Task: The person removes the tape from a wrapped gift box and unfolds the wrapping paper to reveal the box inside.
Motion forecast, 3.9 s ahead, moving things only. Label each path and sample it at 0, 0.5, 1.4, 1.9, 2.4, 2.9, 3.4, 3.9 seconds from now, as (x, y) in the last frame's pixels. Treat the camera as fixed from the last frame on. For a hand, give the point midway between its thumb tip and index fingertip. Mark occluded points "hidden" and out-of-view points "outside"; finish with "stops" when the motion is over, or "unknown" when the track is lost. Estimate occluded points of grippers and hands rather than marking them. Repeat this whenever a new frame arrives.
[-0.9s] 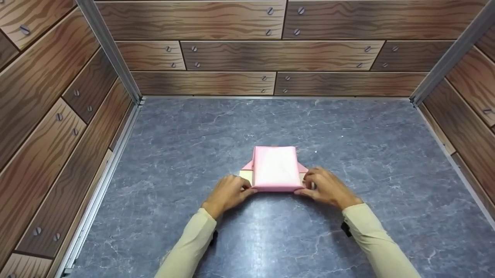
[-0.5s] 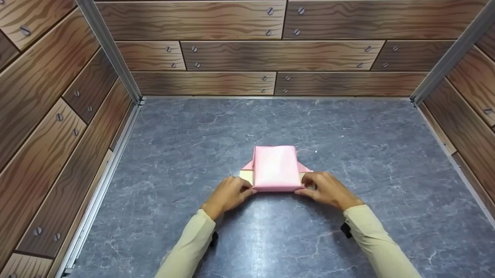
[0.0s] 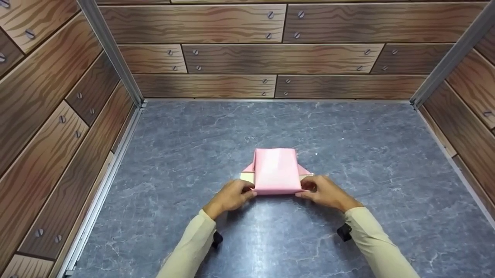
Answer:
pink and cream wrapping paper: (277, 172) (276, 173) (279, 199) (279, 201) (279, 201) (279, 200) (280, 199) (282, 197)
left hand: (264, 193) (262, 192) (257, 204) (262, 214) (263, 216) (262, 198) (261, 182) (261, 173)
right hand: (303, 194) (305, 195) (314, 199) (308, 205) (307, 210) (306, 201) (305, 180) (303, 168)

